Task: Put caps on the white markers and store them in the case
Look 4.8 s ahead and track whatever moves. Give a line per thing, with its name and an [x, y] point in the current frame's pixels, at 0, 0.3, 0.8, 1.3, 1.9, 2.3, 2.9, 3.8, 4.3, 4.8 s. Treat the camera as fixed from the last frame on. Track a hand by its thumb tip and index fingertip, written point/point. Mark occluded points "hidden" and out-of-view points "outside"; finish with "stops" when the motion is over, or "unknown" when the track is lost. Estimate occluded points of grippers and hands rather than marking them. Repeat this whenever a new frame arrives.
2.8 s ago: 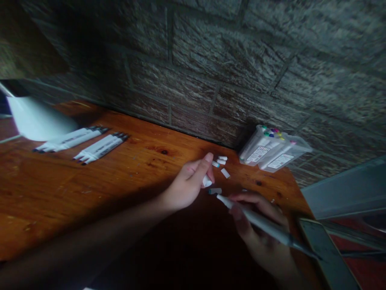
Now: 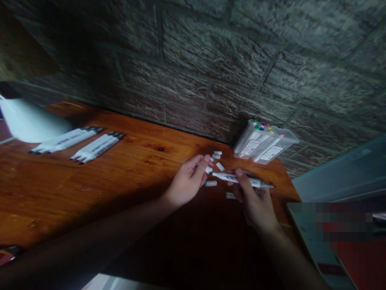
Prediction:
white marker with teal ends: [242, 180] [241, 181] [237, 183] [239, 181] [254, 174] [255, 175] [245, 180] [223, 195] [228, 205] [224, 214]
white cap with teal end: [208, 170] [204, 172] [199, 185] [193, 199] [193, 198] [199, 184] [210, 175] [192, 190] [194, 201] [195, 202]
left hand: [211, 158]/[214, 169] [217, 167]/[218, 176] [218, 166]/[221, 173] [200, 145]/[210, 161] [188, 208]/[202, 209] [203, 188]/[204, 188] [213, 180]/[221, 169] [199, 142]/[217, 165] [198, 148]/[227, 174] [190, 150]/[216, 163]
right hand: [236, 172]/[228, 175] [233, 174]/[228, 179] [231, 174]/[223, 180] [235, 173]/[226, 174] [251, 166]/[244, 169] [250, 166]/[241, 168] [236, 172]/[229, 176] [219, 183]/[210, 189] [227, 191]/[220, 209] unknown

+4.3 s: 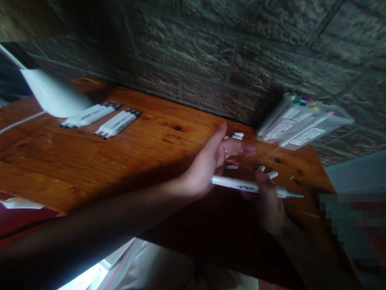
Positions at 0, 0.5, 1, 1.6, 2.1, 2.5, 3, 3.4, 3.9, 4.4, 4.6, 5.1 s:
white marker with teal ends: [256, 188] [255, 198] [314, 158] [270, 162] [238, 170] [235, 172] [234, 172] [234, 174] [236, 172] [238, 172] [237, 173] [237, 176]
white cap with teal end: [216, 180] [217, 182] [279, 151] [285, 188] hidden hidden hidden hidden hidden hidden hidden hidden
white cap with teal end: [232, 167] [232, 167] [232, 167] [229, 162] [223, 137] [230, 149] [228, 146] [233, 151] [230, 146] [228, 144] [229, 148] [235, 158]
left hand: [225, 121]/[257, 154] [213, 125]/[243, 141] [228, 126]/[223, 138] [239, 169]/[238, 166] [232, 124]/[233, 137] [237, 136]/[236, 151] [234, 133]/[230, 146] [240, 139]/[234, 151] [239, 135]/[232, 148] [238, 138]/[230, 150] [239, 141]/[232, 152] [242, 155]/[243, 160]

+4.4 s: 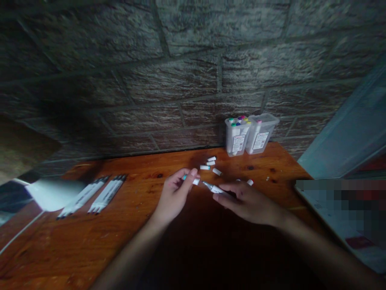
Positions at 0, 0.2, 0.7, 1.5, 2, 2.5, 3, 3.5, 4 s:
white marker with teal ends: [223, 193] [223, 194] [225, 197] [233, 204] [226, 209] [215, 217] [189, 213] stops
white cap with teal end: hidden hidden hidden [230, 221] [233, 236] [224, 240] [177, 228] stops
white cap with teal end: [192, 180] [195, 182] [203, 188] [226, 192] [210, 186] [201, 196] [186, 198] stops
white dual-tip marker: hidden hidden hidden hidden hidden hidden [198, 175] [206, 185] [200, 182]
left hand: [197, 172]/[199, 181] [200, 173]/[202, 182] [207, 183]/[213, 185] [175, 171]/[199, 169] [154, 170]/[154, 169] [125, 184]/[124, 188] [201, 175]/[200, 175] [205, 184]/[208, 181] [203, 190]/[204, 182]
right hand: [215, 197]/[222, 207] [214, 198]/[220, 208] [212, 200]/[216, 209] [242, 171]/[253, 206] [215, 186]/[219, 195] [211, 198]/[212, 176] [244, 184]/[249, 188] [242, 204]/[250, 202] [235, 206]/[237, 206]

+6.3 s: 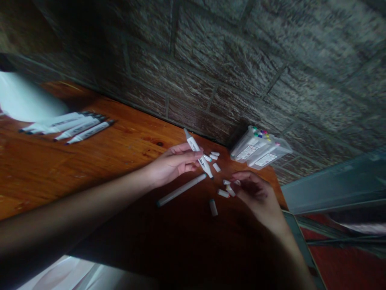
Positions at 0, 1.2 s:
white cap with yellow end: [230, 190] [218, 185]
right hand: [232, 188]/[231, 181] [221, 192]/[218, 184]

